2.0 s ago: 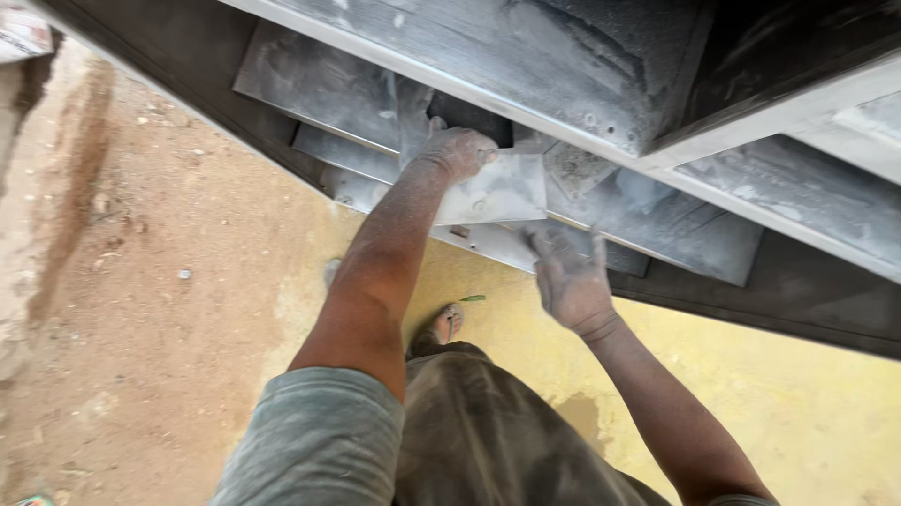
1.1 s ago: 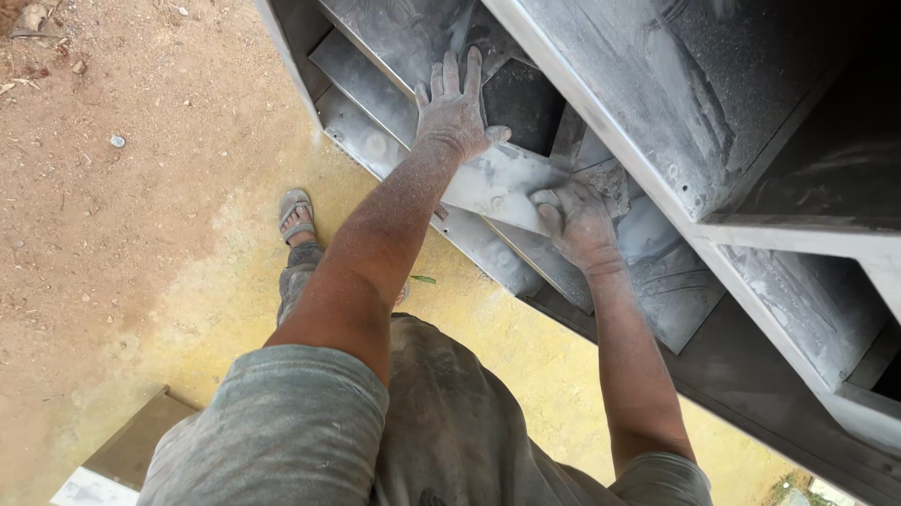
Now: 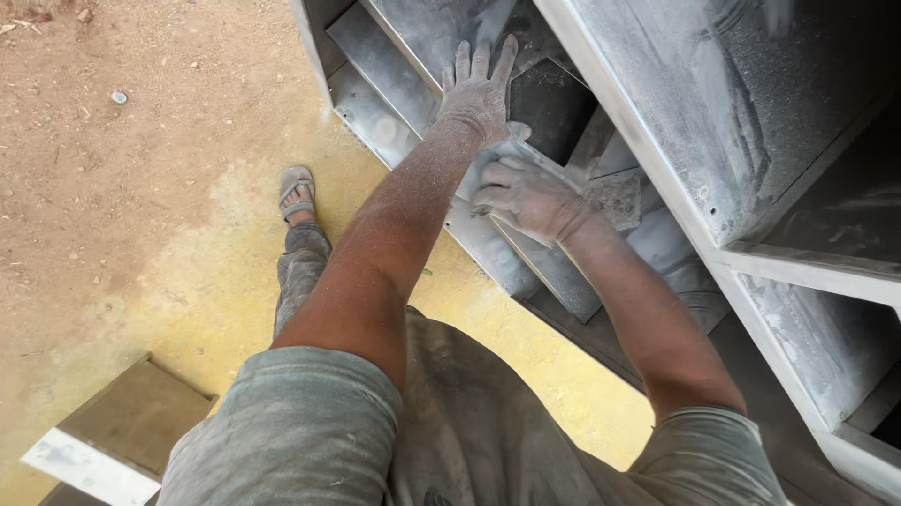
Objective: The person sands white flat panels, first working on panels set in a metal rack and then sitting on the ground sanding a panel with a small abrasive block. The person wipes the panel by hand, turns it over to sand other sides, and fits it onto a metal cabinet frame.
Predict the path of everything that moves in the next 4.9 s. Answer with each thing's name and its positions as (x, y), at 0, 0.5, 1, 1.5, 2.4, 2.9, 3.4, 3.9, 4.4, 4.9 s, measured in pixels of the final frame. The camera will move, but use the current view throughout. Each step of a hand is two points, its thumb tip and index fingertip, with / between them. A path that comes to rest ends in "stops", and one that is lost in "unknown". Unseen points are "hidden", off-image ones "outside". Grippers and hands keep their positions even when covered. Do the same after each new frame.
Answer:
white metal panel with hexagonal cutout: (524, 152) (526, 156) (534, 159) (531, 162) (535, 173) (507, 165) (492, 173) (499, 170) (502, 171) (493, 175)
folded gray sandpaper: (487, 190) (491, 197) (518, 195) (531, 196) (542, 218) (468, 280) (498, 257) (527, 239) (505, 246) (536, 230)
left hand: (527, 136)/(509, 35) (528, 139)/(510, 39) (534, 146)/(514, 46) (533, 151)/(518, 51) (534, 158)/(520, 54) (510, 165)/(504, 146) (500, 186)/(539, 140) (512, 177)/(549, 133) (516, 179)/(550, 132) (514, 175)/(539, 131)
right hand: (508, 206)/(490, 202) (511, 209)/(496, 204) (521, 208)/(515, 197) (524, 213)/(516, 205) (536, 230)/(542, 229) (471, 274)/(468, 269) (497, 246)/(491, 259) (521, 240)/(518, 256) (517, 235)/(503, 253) (518, 232)/(529, 227)

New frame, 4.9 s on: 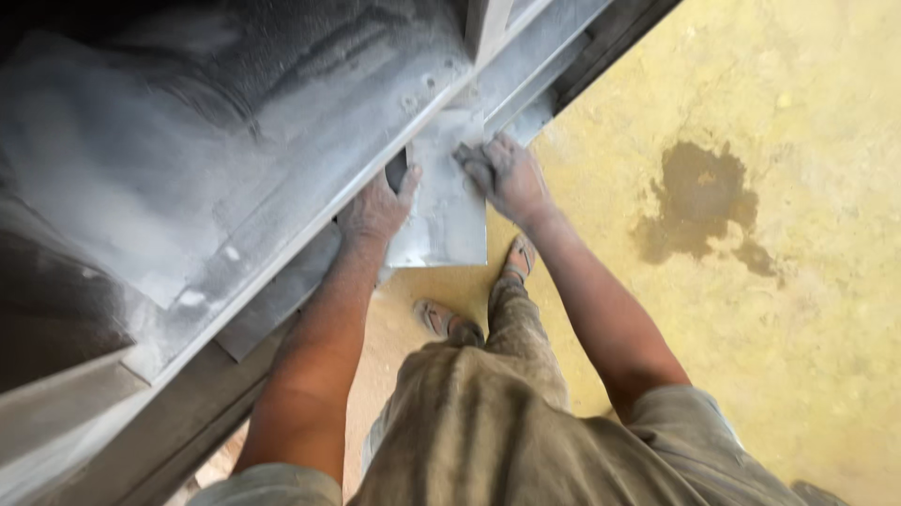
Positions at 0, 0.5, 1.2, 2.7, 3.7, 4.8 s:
folded gray sandpaper: (472, 159) (471, 178) (483, 202) (474, 183) (528, 127) (499, 177)
left hand: (418, 172)/(376, 142) (420, 171)/(372, 134) (419, 169)/(378, 142) (425, 154)/(382, 130) (426, 154)/(382, 129) (420, 159)/(380, 131)
right hand: (472, 177)/(467, 166) (476, 186)/(470, 177) (504, 219)/(475, 205) (483, 194)/(469, 183) (541, 141)/(517, 155) (507, 173)/(519, 171)

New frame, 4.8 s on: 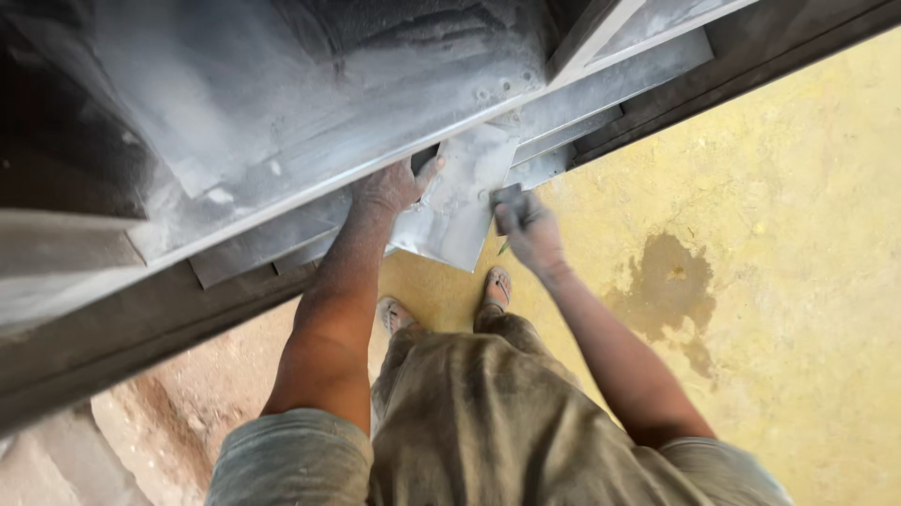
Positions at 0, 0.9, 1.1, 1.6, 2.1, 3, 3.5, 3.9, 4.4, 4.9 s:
white metal panel with hexagonal cutout: (434, 183) (433, 183) (436, 189) (435, 183) (433, 181) (418, 194) (420, 202) (420, 202) (418, 200) (400, 190)
folded gray sandpaper: (507, 202) (488, 202) (492, 208) (493, 195) (476, 181) (522, 362) (293, 287) (321, 275) (436, 279) (384, 289)
left hand: (442, 162)/(413, 124) (441, 161)/(413, 113) (441, 162)/(413, 126) (439, 163)/(409, 126) (437, 164)/(410, 129) (393, 186)/(379, 126) (370, 159)/(363, 129) (375, 164)/(365, 131) (381, 169)/(372, 123) (386, 148)/(371, 104)
right hand: (516, 201)/(526, 203) (481, 194)/(485, 185) (481, 206)/(486, 200) (483, 192)/(482, 184) (471, 191)/(478, 189) (504, 366)/(499, 354) (311, 300)/(304, 265) (340, 294)/(330, 258) (422, 292)/(426, 259) (401, 310)/(403, 276)

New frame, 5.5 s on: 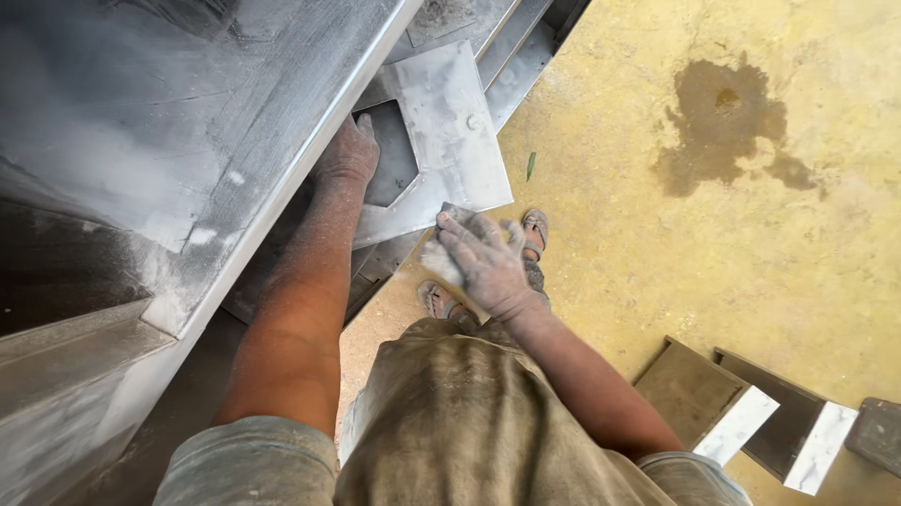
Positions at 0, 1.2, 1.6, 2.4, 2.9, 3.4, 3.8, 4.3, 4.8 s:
white metal panel with hexagonal cutout: (401, 149) (403, 165) (404, 165) (396, 177) (399, 171) (398, 169) (398, 144) (388, 144) (388, 144)
folded gray sandpaper: (448, 242) (441, 162) (432, 72) (468, 104) (461, 78) (449, 78) (540, 279) (528, 69) (454, 79)
left hand: (371, 119)/(331, 93) (381, 135)/(341, 88) (377, 142)/(332, 106) (385, 148)/(347, 89) (386, 138)/(339, 82) (394, 132)/(346, 74) (398, 102)/(347, 41) (487, 288)/(468, 255) (446, 222)/(447, 210)
right hand: (470, 259)/(459, 229) (419, 194)/(416, 153) (416, 96)/(411, 64) (464, 132)/(471, 92) (464, 112)/(475, 76) (447, 81)/(451, 37) (539, 283)/(518, 252) (534, 65)/(522, 73) (463, 65)/(451, 61)

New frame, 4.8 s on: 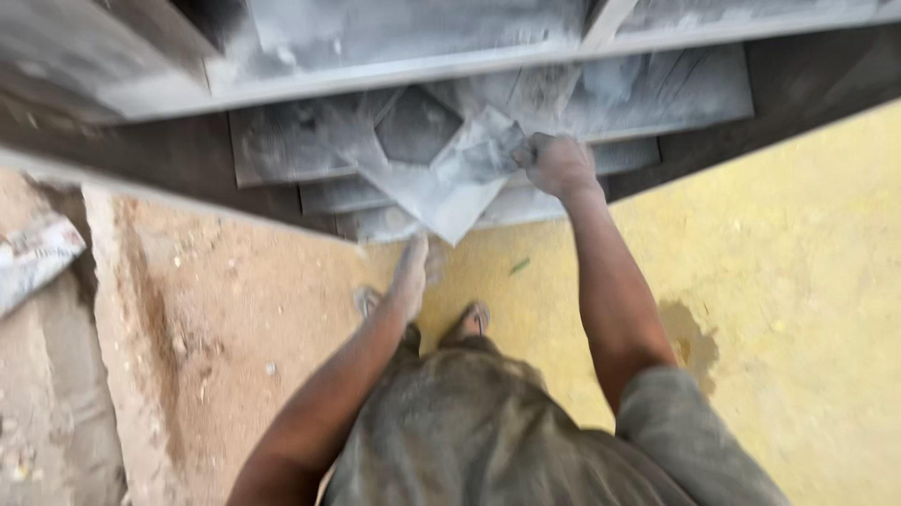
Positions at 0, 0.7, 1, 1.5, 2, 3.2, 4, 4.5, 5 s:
white metal panel with hexagonal cutout: (427, 143) (421, 145) (424, 148) (377, 125) (354, 121) (361, 114) (361, 111) (365, 115) (366, 121)
folded gray sandpaper: (501, 149) (484, 201) (483, 161) (542, 157) (401, 293) (351, 182) (373, 175) (366, 178) (342, 131)
left hand: (420, 233)/(429, 231) (410, 210)/(443, 201) (419, 205)/(444, 202) (330, 156)/(323, 153) (434, 309)/(429, 284) (382, 192)/(353, 163) (389, 151)/(347, 163) (397, 164)/(351, 168) (363, 133)/(325, 113)
right hand: (512, 145)/(510, 138) (492, 195)/(511, 198) (517, 158)/(516, 167) (562, 180)/(572, 186) (416, 305)/(398, 289) (361, 126)/(385, 122) (360, 121)/(388, 118) (360, 118)/(386, 117) (359, 95)/(352, 93)

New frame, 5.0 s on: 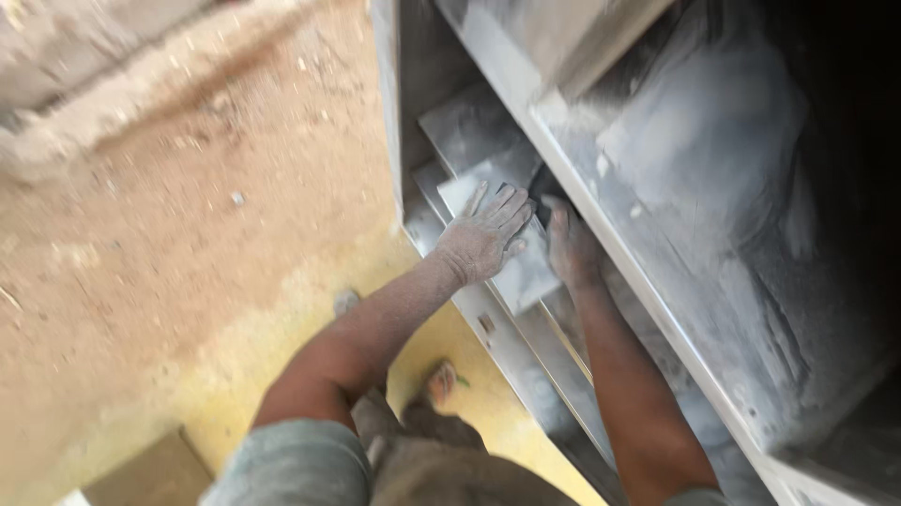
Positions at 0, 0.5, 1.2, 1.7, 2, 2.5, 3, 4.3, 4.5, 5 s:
white metal panel with hexagonal cutout: (532, 222) (534, 205) (534, 209) (534, 209) (538, 210) (541, 201) (541, 196) (540, 193) (542, 192) (560, 217)
folded gray sandpaper: (512, 205) (525, 226) (453, 195) (464, 238) (465, 218) (518, 256) (463, 156) (527, 311) (510, 312) (474, 321)
left hand: (521, 227)/(521, 183) (539, 257)/(543, 210) (494, 242)/(482, 196) (474, 274)/(487, 235) (485, 251)/(497, 210) (527, 292)/(530, 248) (509, 198)/(497, 152) (546, 337)/(545, 286) (521, 353)/(528, 306) (456, 331)/(459, 327)
right hand: (554, 207)/(549, 194) (588, 207)/(586, 198) (543, 210)/(543, 214) (519, 226)/(537, 219) (523, 227)/(542, 217) (545, 210)/(545, 211) (553, 204)/(549, 191) (543, 196)/(547, 206) (541, 197)/(543, 202) (551, 308)/(552, 305)

